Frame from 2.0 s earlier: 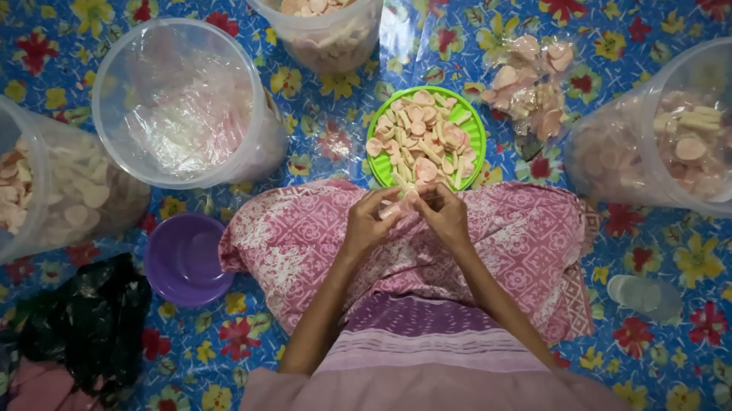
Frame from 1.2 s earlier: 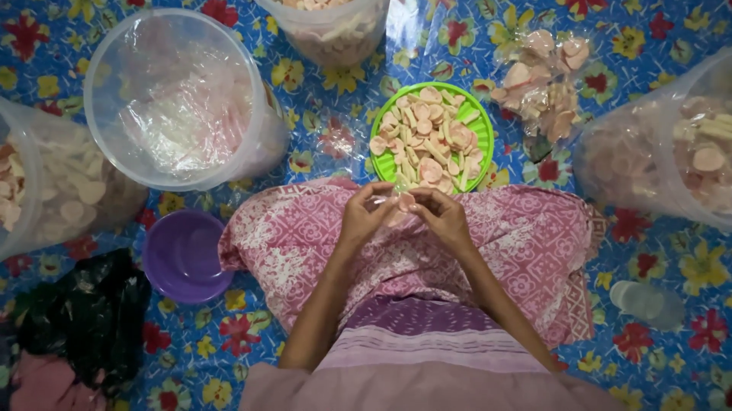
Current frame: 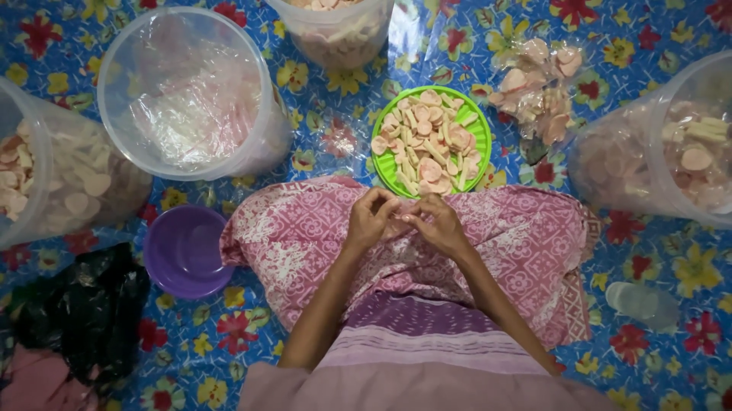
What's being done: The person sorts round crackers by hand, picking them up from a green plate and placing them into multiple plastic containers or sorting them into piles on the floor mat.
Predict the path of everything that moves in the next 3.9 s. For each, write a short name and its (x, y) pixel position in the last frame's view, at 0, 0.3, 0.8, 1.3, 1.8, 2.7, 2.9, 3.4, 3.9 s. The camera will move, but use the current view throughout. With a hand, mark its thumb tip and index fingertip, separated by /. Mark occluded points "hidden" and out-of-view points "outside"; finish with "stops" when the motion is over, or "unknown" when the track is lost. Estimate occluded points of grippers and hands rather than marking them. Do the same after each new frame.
small clear plastic cracker bag: (397, 218) (403, 216) (401, 215) (401, 215) (549, 68) (532, 48) stops
small clear plastic cracker bag: hidden hidden hidden hidden hidden (332, 144) (345, 152) (401, 206) (404, 206)
left hand: (398, 203)/(396, 202) (404, 209)/(401, 205) (406, 209)/(404, 203) (397, 199)/(399, 204) (334, 176)/(337, 166) (343, 164)/(342, 166) (349, 172)/(348, 169) (408, 206)/(406, 197) (401, 206)/(399, 204)
right hand: (406, 220)/(409, 216) (408, 218)/(411, 211) (411, 215)/(412, 208) (411, 219)/(413, 217) (554, 90)/(564, 77) (453, 191)/(453, 180) (421, 197)/(419, 188) (414, 191)/(410, 187) (405, 214)/(411, 211)

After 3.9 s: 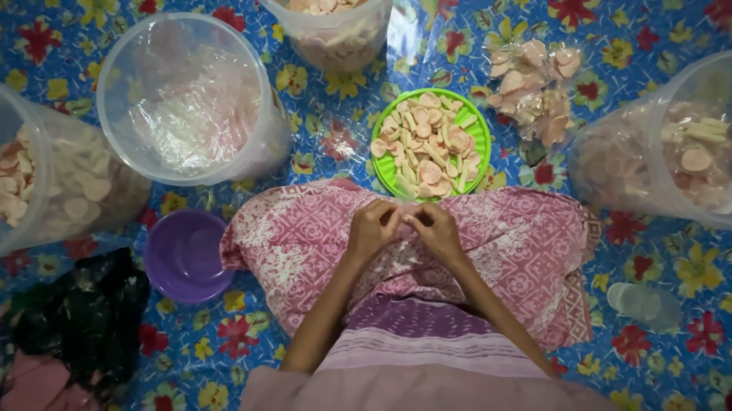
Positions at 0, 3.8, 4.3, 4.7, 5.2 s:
small clear plastic cracker bag: (404, 212) (353, 177) (294, 142) (304, 145) (308, 145)
left hand: (401, 213)/(398, 210) (347, 187)/(341, 175) (283, 149)/(275, 139) (297, 154)/(289, 146) (305, 163)/(298, 151)

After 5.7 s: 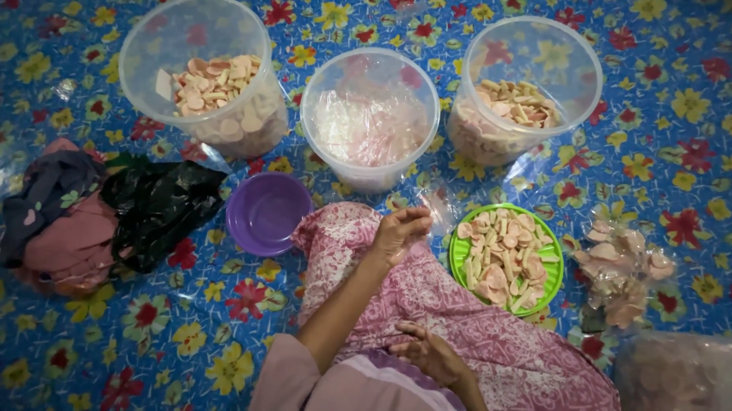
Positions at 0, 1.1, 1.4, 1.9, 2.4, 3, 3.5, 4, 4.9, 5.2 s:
small clear plastic cracker bag: (435, 213) (427, 240) (434, 243) (473, 267) (471, 279) (473, 280) (479, 281) (480, 287) (474, 297) (478, 300)
round pink cracker: hidden hidden hidden (488, 274) (484, 279) (485, 284) (483, 286) (482, 286) (472, 298) (472, 297)
left hand: (425, 224)/(424, 213) (422, 236)/(417, 226) (429, 238)/(425, 228) (467, 272)/(469, 260) (464, 277)/(469, 267) (467, 277)/(472, 266) (481, 290)/(483, 263) (480, 280)/(480, 271) (479, 284)/(483, 276) (474, 308)/(482, 292)
right hand: (429, 332)/(400, 327) (475, 237)/(481, 226) (479, 250)/(486, 248) (493, 276)/(496, 276) (495, 283)/(496, 283) (496, 287)/(496, 287) (486, 291)/(492, 286) (484, 294)/(493, 286) (488, 305)/(486, 299) (487, 305)/(487, 300)

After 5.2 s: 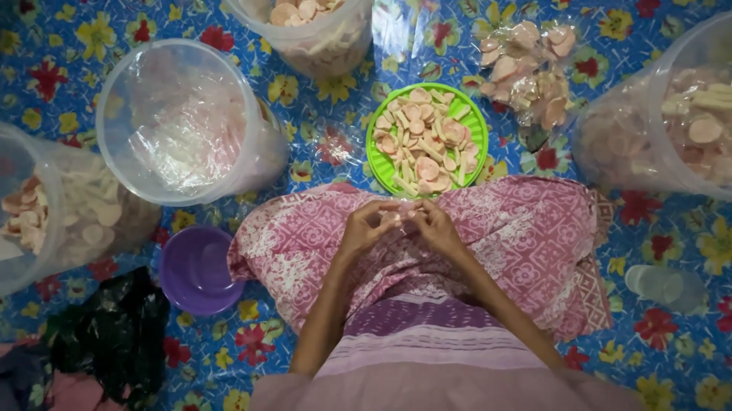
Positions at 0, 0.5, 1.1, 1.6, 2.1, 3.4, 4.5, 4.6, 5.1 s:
small clear plastic cracker bag: (399, 217) (386, 212) (391, 200) (397, 202) (401, 208) (400, 218) (400, 223) (399, 223) (392, 225)
round pink cracker: (392, 218) (377, 213) (383, 205) (387, 208) (388, 215) hidden hidden hidden hidden
round pink cracker: (428, 169) (428, 169) (430, 174) (415, 196) (409, 206) (399, 218) (398, 226) (398, 227) (390, 226)
left hand: (402, 225)/(399, 207) (387, 217)/(384, 205) (392, 207)/(385, 189) (395, 211)/(387, 190) (403, 215)/(393, 192) (392, 203)/(392, 199) (399, 213)/(397, 212) (396, 210)/(396, 212) (380, 201)/(388, 213)
right hand: (407, 217)/(405, 212) (432, 183)/(440, 166) (439, 177)/(437, 165) (426, 195)/(430, 187) (420, 203)/(423, 193) (416, 217)/(412, 194) (408, 223)/(409, 219) stops

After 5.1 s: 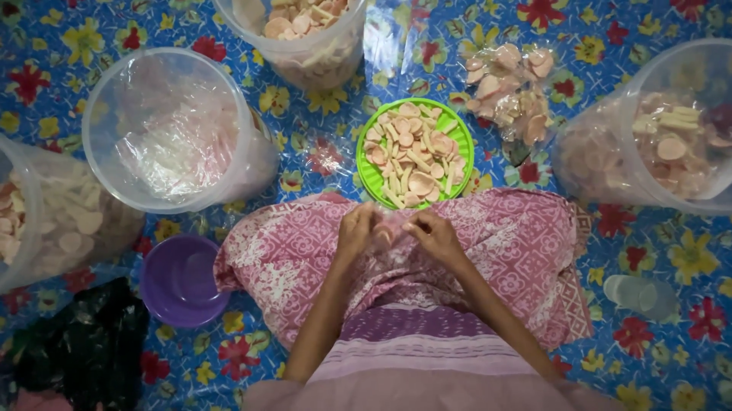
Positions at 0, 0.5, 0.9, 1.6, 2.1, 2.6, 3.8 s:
small clear plastic cracker bag: (387, 232) (534, 67) (511, 68) stops
small clear plastic cracker bag: hidden hidden hidden (322, 156) (375, 196) (390, 208) (382, 207)
left hand: (376, 208)/(383, 220) (314, 206)/(320, 203) (313, 169)/(298, 160) (322, 169)/(320, 161) (357, 203)/(354, 203) (374, 211)/(374, 209) (379, 217)/(371, 220)
right hand: (408, 228)/(409, 226) (532, 88)/(554, 76) (485, 167)/(491, 157) (432, 190)/(429, 182) (398, 206)/(393, 203) (401, 216)/(397, 211) (391, 214)/(389, 211)

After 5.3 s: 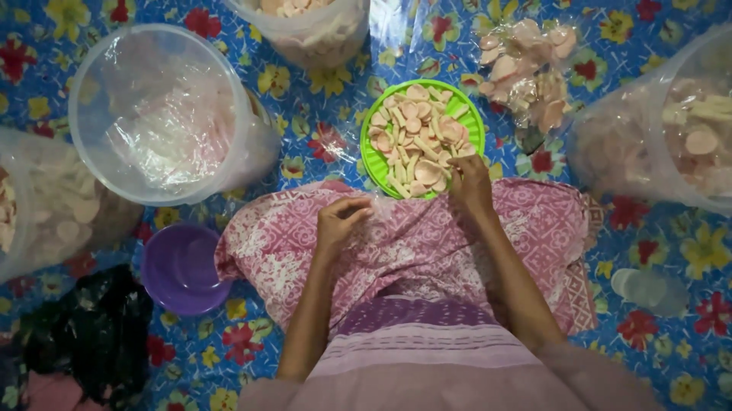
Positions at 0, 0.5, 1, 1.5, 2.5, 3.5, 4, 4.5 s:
small clear plastic cracker bag: (382, 209) (382, 203) (380, 198) (398, 193) (401, 205) (382, 204) (392, 197) (396, 201)
round pink cracker: hidden hidden (450, 128) (422, 183) (398, 206) (371, 203) (381, 201) (383, 207)
round pink cracker: hidden hidden hidden hidden hidden hidden (430, 174) (415, 194)
left hand: (373, 214)/(367, 203) (371, 208)/(365, 197) (372, 206)/(366, 194) (391, 199)/(386, 184) (402, 214)/(400, 195) (383, 209)/(377, 192) (394, 205)/(385, 186) (397, 211)/(389, 190)
right hand: (452, 173)/(446, 163) (434, 154)/(433, 136) (442, 143)/(444, 138) (436, 184)/(435, 179) (411, 207)/(413, 202) (441, 160)/(440, 144) (430, 182)/(436, 175) (419, 209)/(420, 198)

